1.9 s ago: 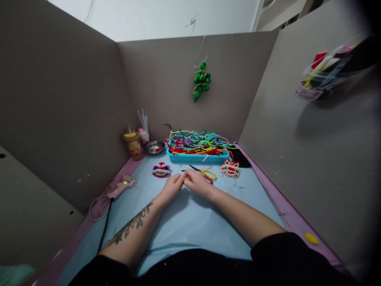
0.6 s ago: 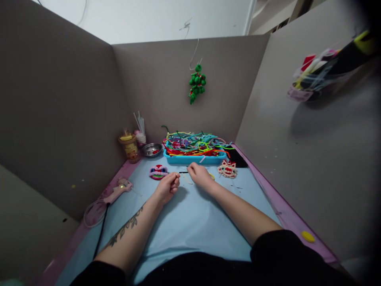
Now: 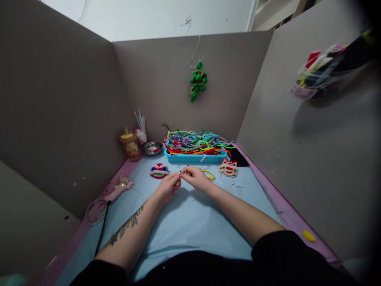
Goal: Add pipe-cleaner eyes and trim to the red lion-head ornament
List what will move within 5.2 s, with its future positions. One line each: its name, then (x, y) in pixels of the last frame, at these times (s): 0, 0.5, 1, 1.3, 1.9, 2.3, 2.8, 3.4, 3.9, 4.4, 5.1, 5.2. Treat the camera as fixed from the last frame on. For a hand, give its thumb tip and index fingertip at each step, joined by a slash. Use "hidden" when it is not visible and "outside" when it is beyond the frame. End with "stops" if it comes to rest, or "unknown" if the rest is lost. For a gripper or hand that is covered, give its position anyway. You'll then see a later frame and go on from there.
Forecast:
left hand: (181, 173)/(179, 181) (182, 174)/(179, 179) (180, 174)/(180, 179) (177, 179)/(173, 183) (176, 204)/(176, 206) (177, 182)/(178, 181) (141, 134)/(148, 134) (141, 132)/(149, 132) (166, 156)/(168, 154) (179, 173)/(182, 172) stops
right hand: (182, 175)/(181, 177) (182, 177)/(183, 177) (183, 176)/(183, 177) (186, 169)/(190, 172) (189, 171)/(188, 169) (178, 185)/(178, 183) (179, 183)/(180, 183) (180, 181)/(181, 181) (186, 170)/(187, 169) (179, 174)/(181, 176) (186, 174)/(183, 173) (186, 173)/(184, 172)

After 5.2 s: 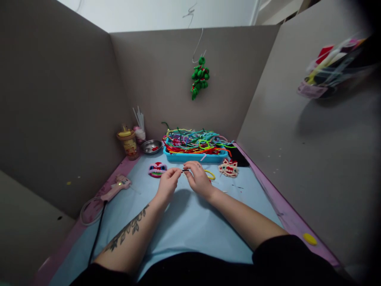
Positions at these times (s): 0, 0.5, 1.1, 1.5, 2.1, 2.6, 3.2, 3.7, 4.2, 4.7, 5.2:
tiny craft eye piece: (183, 171) (183, 171) (183, 170) (184, 171) (183, 171) (184, 171) (183, 171) (183, 171) (183, 171) (184, 171) (190, 164)
left hand: (182, 170)/(181, 174) (182, 170)/(182, 175) (182, 171)/(182, 174) (183, 171)/(182, 175) (182, 171)/(182, 174) (183, 171)/(182, 174) (182, 171)/(182, 175) (182, 172)/(182, 175) (157, 161)/(158, 161) (171, 183)/(173, 177) (178, 183)/(184, 179)
right hand: (186, 173)/(183, 172) (187, 172)/(184, 173) (187, 172)/(184, 174) (186, 172)/(184, 173) (186, 173)/(184, 173) (186, 173)/(184, 174) (186, 173)/(184, 174) (186, 173)/(184, 174) (186, 172)/(184, 174) (187, 172)/(185, 174) (193, 165)/(192, 167)

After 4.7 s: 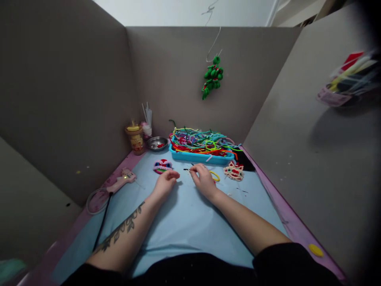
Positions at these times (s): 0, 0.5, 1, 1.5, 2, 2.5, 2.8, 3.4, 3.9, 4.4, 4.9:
pink hot glue gun: (122, 180) (122, 180) (122, 180) (122, 180) (122, 180) (122, 180) (123, 181) (136, 172) (143, 179) stops
tiny craft eye piece: (189, 169) (196, 163) (193, 166) (172, 164) (169, 164) (170, 164) (174, 162) (169, 163) (167, 163) stops
left hand: (176, 181)/(177, 175) (182, 181)/(188, 178) (158, 170)/(159, 167) (114, 186)/(115, 179) (119, 186)/(118, 180) (124, 186)/(119, 181) (124, 185)/(119, 181) (129, 180)/(140, 176) (135, 190)/(150, 179) stops
right hand: (192, 171)/(191, 172) (199, 165)/(197, 166) (195, 167)/(193, 169) (172, 166)/(171, 168) (170, 166)/(169, 168) (172, 165)/(170, 167) (175, 163)/(175, 164) (169, 164)/(170, 166) (167, 165)/(168, 167) stops

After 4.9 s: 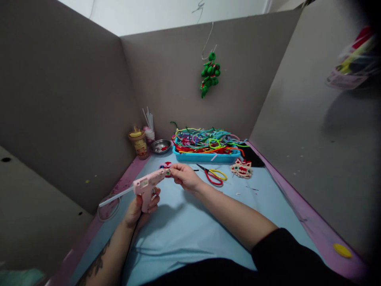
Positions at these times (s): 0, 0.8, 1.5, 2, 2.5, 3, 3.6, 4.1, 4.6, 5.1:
pink hot glue gun: (146, 185) (147, 185) (147, 185) (148, 185) (148, 185) (148, 185) (146, 186) (148, 188) (130, 184) (128, 190)
tiny craft eye piece: (170, 168) (169, 168) (170, 168) (169, 168) (169, 168) (169, 168) (167, 171) (176, 161) (179, 167) (175, 166)
left hand: (140, 196)/(155, 183) (140, 197)/(155, 182) (140, 197)/(155, 184) (140, 198)/(155, 184) (140, 197)/(156, 181) (140, 197)/(155, 183) (139, 198)/(155, 181) (141, 200)/(157, 183) (134, 186)/(127, 181) (133, 193)/(125, 192)
right hand: (170, 171)/(171, 172) (169, 171)/(171, 172) (169, 171)/(171, 173) (169, 171)/(171, 173) (170, 171)/(171, 173) (169, 171)/(171, 173) (167, 174)/(169, 175) (176, 162)/(178, 164) (180, 167)/(179, 169) (176, 167)/(175, 169)

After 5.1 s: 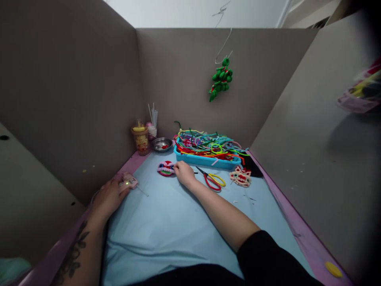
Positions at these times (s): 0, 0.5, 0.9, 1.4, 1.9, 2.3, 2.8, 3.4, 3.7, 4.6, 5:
tiny craft eye piece: (174, 166) (174, 166) (173, 166) (175, 166) (173, 166) (173, 166) (181, 164) (185, 184) (186, 180) (185, 180) hidden
left hand: (129, 188)/(121, 186) (129, 188)/(120, 188) (129, 188)/(121, 187) (129, 188)/(121, 187) (128, 189)/(121, 186) (128, 189)/(121, 187) (125, 190)/(120, 180) (174, 176)/(175, 177) (178, 184)/(180, 185) (187, 179)/(183, 184) (181, 182)/(182, 184)
right hand: (175, 167)/(174, 169) (175, 167)/(175, 168) (175, 168)/(174, 168) (177, 167)/(176, 167) (174, 167)/(173, 168) (176, 166)/(174, 168) (183, 165)/(180, 165) (187, 185)/(184, 187) (188, 180)/(185, 181) stops

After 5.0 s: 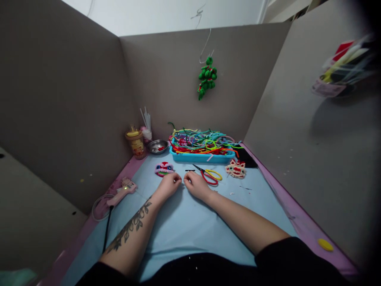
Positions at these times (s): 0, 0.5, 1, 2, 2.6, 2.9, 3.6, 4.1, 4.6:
left hand: (179, 180)/(180, 183) (180, 184)/(178, 184) (175, 184)/(177, 184) (179, 181)/(179, 182) (176, 184)/(177, 184) (176, 184)/(177, 185) (187, 174)/(183, 176) (185, 176)/(181, 176) (167, 171)/(162, 160)
right hand: (186, 180)/(185, 181) (186, 181)/(185, 183) (186, 180)/(185, 182) (186, 180)/(185, 182) (187, 179)/(185, 181) (195, 169)/(195, 171) (187, 176)/(185, 178) (186, 178)/(184, 179) (188, 176)/(187, 177)

